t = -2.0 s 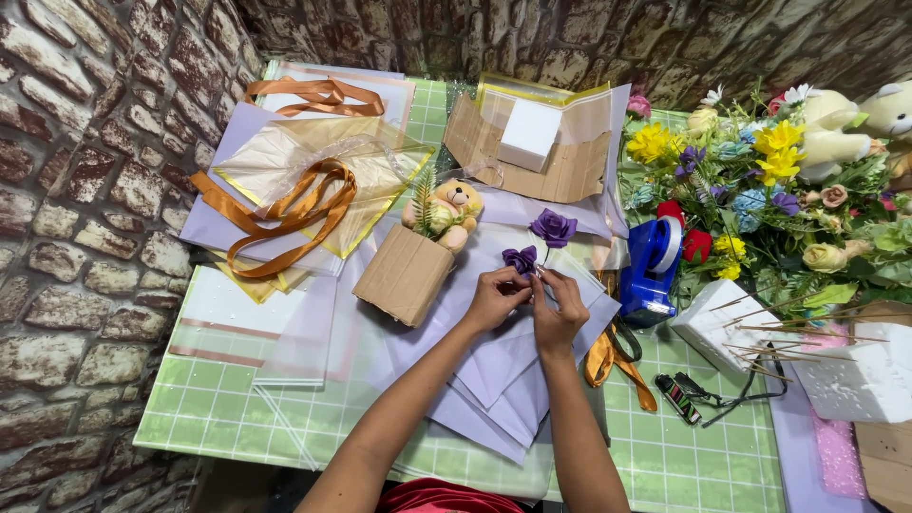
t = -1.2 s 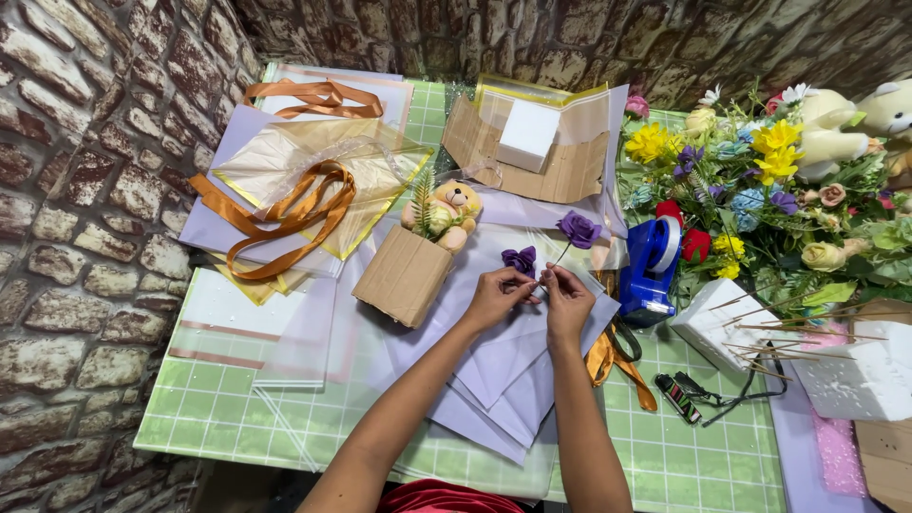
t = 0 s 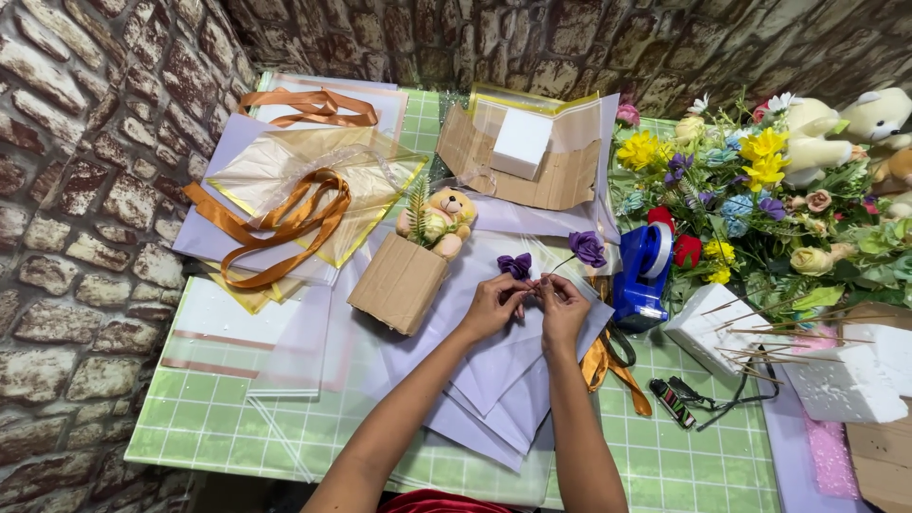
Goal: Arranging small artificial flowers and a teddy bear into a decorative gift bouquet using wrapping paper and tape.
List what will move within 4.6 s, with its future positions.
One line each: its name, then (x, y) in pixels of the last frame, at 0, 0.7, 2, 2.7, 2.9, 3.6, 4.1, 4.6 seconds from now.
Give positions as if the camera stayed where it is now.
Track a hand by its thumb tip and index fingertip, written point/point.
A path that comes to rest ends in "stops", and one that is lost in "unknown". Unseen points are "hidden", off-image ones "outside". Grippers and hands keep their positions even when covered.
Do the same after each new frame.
purple artificial rose with stem: (583, 249) (573, 235) (576, 234) (612, 265) (612, 265) (613, 268) (626, 270) (622, 206)
cardboard bouquet base with teddy bear: (412, 264) (412, 264) (412, 264) (412, 264) (417, 262) (480, 250) (485, 250) (492, 250)
left hand: (524, 289)/(533, 285) (525, 292)/(533, 287) (528, 290)/(534, 286) (465, 273)/(399, 222) (450, 287)/(391, 227) (467, 307)/(437, 221) (465, 305)/(442, 220) (471, 303)/(454, 220)
right hand: (544, 275)/(545, 273) (542, 275)/(544, 273) (539, 274)/(542, 268) (562, 275)/(563, 274) (562, 275)/(564, 273) (556, 278)/(557, 278) (571, 277)/(568, 272) (534, 272)/(594, 214)

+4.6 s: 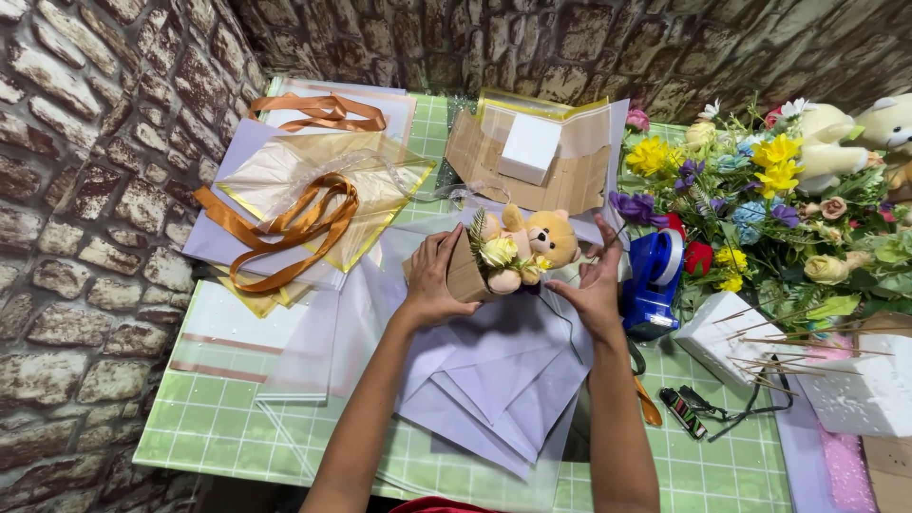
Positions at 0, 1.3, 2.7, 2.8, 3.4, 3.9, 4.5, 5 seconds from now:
purple artificial rose with stem: (631, 212) (477, 260) (679, 282) (694, 271) (618, 248) (610, 242) (604, 248) (660, 256)
cardboard bouquet base with teddy bear: (499, 255) (481, 267) (487, 261) stops
left hand: (477, 309)/(461, 224) (490, 315)/(479, 257) (501, 304)/(484, 246) (499, 304)/(488, 241) (502, 307)/(487, 248) stops
right hand: (541, 278)/(602, 220) (512, 290)/(498, 220) (616, 243)/(580, 237) (622, 244)/(586, 250) (554, 243)/(540, 254) (544, 251)/(550, 248) (531, 258)/(539, 256) (611, 241)/(610, 237)

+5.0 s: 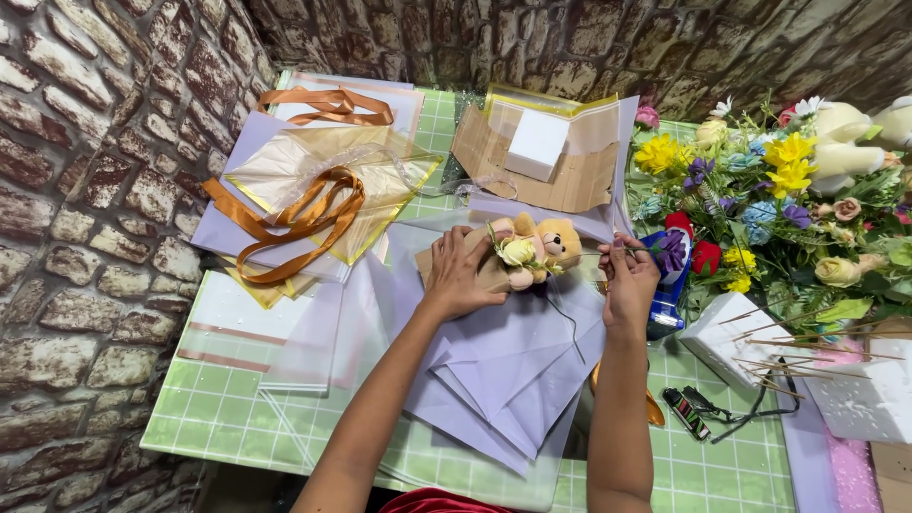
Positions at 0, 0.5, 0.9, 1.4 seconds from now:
purple artificial rose with stem: (667, 254) (652, 250) (631, 254) (614, 257)
right hand: (617, 238)/(617, 233) (604, 241)/(603, 238) (582, 243)/(582, 243) (565, 244)/(565, 247)

